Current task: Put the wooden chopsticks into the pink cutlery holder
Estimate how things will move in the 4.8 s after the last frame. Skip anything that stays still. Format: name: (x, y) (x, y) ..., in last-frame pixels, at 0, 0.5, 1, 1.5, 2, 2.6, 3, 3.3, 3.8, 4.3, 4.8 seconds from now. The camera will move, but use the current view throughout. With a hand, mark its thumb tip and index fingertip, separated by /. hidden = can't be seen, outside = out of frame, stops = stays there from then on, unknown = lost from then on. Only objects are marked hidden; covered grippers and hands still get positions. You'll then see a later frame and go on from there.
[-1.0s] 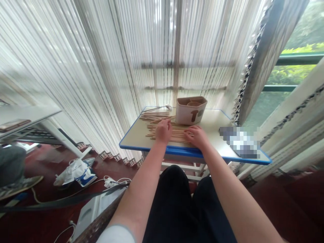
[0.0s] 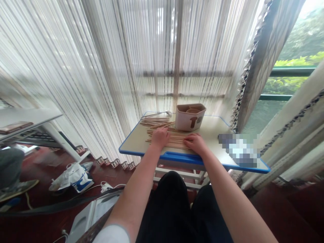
wooden chopstick: hidden hidden (177, 132) (181, 120) (186, 86) (192, 87) (184, 96) (176, 96) (182, 100) (184, 100) (182, 103)
left hand: (169, 132)/(169, 130) (170, 132)/(169, 130) (167, 130)/(166, 123) (163, 124)/(165, 120) (176, 108)/(177, 106) (177, 106)/(177, 105) (174, 101)/(172, 102) (173, 100)/(172, 100) (179, 106)/(179, 105) (181, 108)/(181, 108) (181, 109)/(181, 109)
right hand: (185, 141)/(184, 140) (185, 139)/(185, 140) (191, 134)/(190, 135) (201, 121)/(198, 121) (196, 79)/(196, 77) (199, 84)/(200, 78) (191, 101)/(191, 102) (183, 107)/(183, 109) (186, 99)/(182, 98) (184, 99)/(181, 99) (183, 103)/(181, 103)

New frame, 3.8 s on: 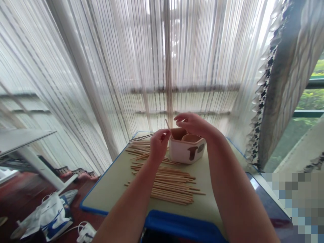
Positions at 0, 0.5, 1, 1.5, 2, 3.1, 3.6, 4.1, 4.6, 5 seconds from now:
wooden chopstick: (170, 130) (172, 131) (171, 134) (172, 133) (172, 133) (184, 135) stops
left hand: (170, 133)/(170, 132) (172, 136)/(173, 135) (173, 137)/(173, 136) (172, 138)/(173, 136) (171, 140)/(170, 134) (165, 166)/(166, 164) (165, 170)/(167, 167) (166, 170)/(169, 167) (168, 165)/(172, 164) (167, 165)/(170, 164)
right hand: (178, 124)/(173, 122) (175, 125)/(172, 125) (174, 131)/(172, 130) (173, 132)/(172, 131) (173, 133)/(172, 130) (181, 170)/(181, 168) (182, 170)/(181, 169) (181, 169)/(181, 168) (187, 162)/(186, 163) (189, 171)/(188, 169)

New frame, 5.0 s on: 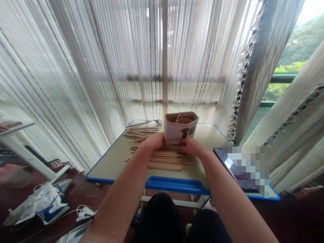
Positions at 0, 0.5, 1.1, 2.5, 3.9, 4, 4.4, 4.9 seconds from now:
wooden chopstick: (173, 144) (173, 144) (172, 145) (172, 145) (183, 129) (183, 129) (179, 132) (177, 124)
wooden chopstick: hidden hidden hidden hidden (172, 145) (173, 144) (176, 125) (177, 115)
left hand: (162, 145)/(164, 145) (164, 142)/(166, 143) (164, 145)/(164, 145) (164, 146)/(164, 147) (164, 143)/(166, 142) (165, 144)/(167, 142) (167, 143)/(169, 144) (172, 131)/(173, 131)
right hand: (181, 149)/(180, 148) (181, 149)/(180, 150) (180, 149)/(180, 148) (177, 150)/(172, 145) (195, 123)/(192, 122) (194, 123)/(191, 122) (188, 126)/(185, 124) (187, 127)/(183, 125)

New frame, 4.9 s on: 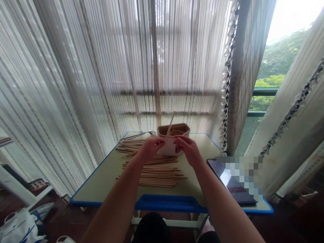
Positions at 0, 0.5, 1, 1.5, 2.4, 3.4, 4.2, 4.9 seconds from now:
wooden chopstick: (170, 137) (167, 137) (172, 139) (172, 137) (167, 123) (169, 130) stops
wooden chopstick: (169, 128) (159, 124) (175, 129) (176, 132) (167, 135) (167, 135) (168, 133) (168, 132)
left hand: (164, 144)/(166, 144) (162, 131)/(164, 130) (167, 135)/(168, 135) (166, 135)/(167, 136) (165, 134)/(166, 132) (167, 136)/(167, 135) (166, 136)/(167, 135) (153, 131)/(151, 129)
right hand: (178, 140)/(175, 137) (174, 141)/(171, 140) (176, 141)/(173, 139) (175, 140)/(174, 132) (168, 125)/(167, 127) (173, 126)/(170, 126) stops

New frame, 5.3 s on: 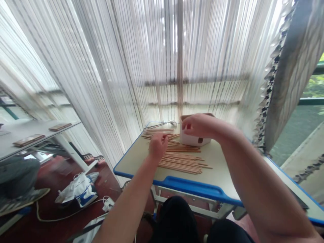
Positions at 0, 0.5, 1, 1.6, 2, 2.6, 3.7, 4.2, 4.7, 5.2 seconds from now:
wooden chopstick: hidden hidden hidden hidden (180, 143) (179, 135) (187, 124) (191, 124) (190, 123) (188, 122)
wooden chopstick: hidden hidden hidden hidden hidden (170, 137) (174, 136) (180, 119) (182, 115) (184, 119)
left hand: (167, 136)/(168, 135) (173, 149)/(173, 150) (173, 150)/(174, 152) (172, 148)/(171, 151) (174, 148)/(172, 152) (165, 141)/(162, 141) (170, 141)/(172, 141) (177, 126)/(179, 126) (183, 118)/(180, 112) (181, 122)/(184, 120)
right hand: (186, 130)/(183, 130) (190, 148)/(187, 149) (188, 149)/(186, 150) (188, 147)/(187, 148) (191, 142)/(190, 143) (193, 136)/(191, 136) (197, 127)/(195, 125) (201, 127)/(197, 126) (198, 129)/(196, 125) (195, 131)/(193, 123)

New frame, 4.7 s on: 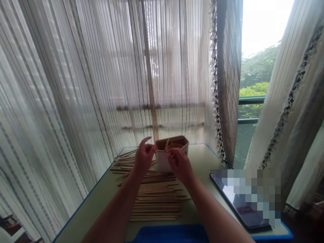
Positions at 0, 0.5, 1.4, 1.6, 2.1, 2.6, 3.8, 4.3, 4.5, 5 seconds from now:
wooden chopstick: (163, 151) (161, 150) (162, 150) (164, 151) (169, 151) (168, 145) stops
wooden chopstick: (154, 142) (157, 146) (158, 148) (160, 149) (166, 145) stops
left hand: (155, 146)/(153, 139) (153, 151)/(157, 148) (157, 147)/(158, 146) (161, 148)/(161, 147) (165, 151)/(167, 144) (167, 155)/(167, 143) (145, 156)/(145, 152) (142, 183)/(144, 181) stops
right hand: (171, 157)/(169, 152) (168, 159)/(166, 150) (167, 160)/(165, 152) (167, 160)/(165, 152) (170, 156)/(172, 143) (168, 158)/(170, 145) (159, 173)/(158, 171) (158, 185)/(159, 184) (159, 183)/(159, 183) (162, 182)/(161, 181)

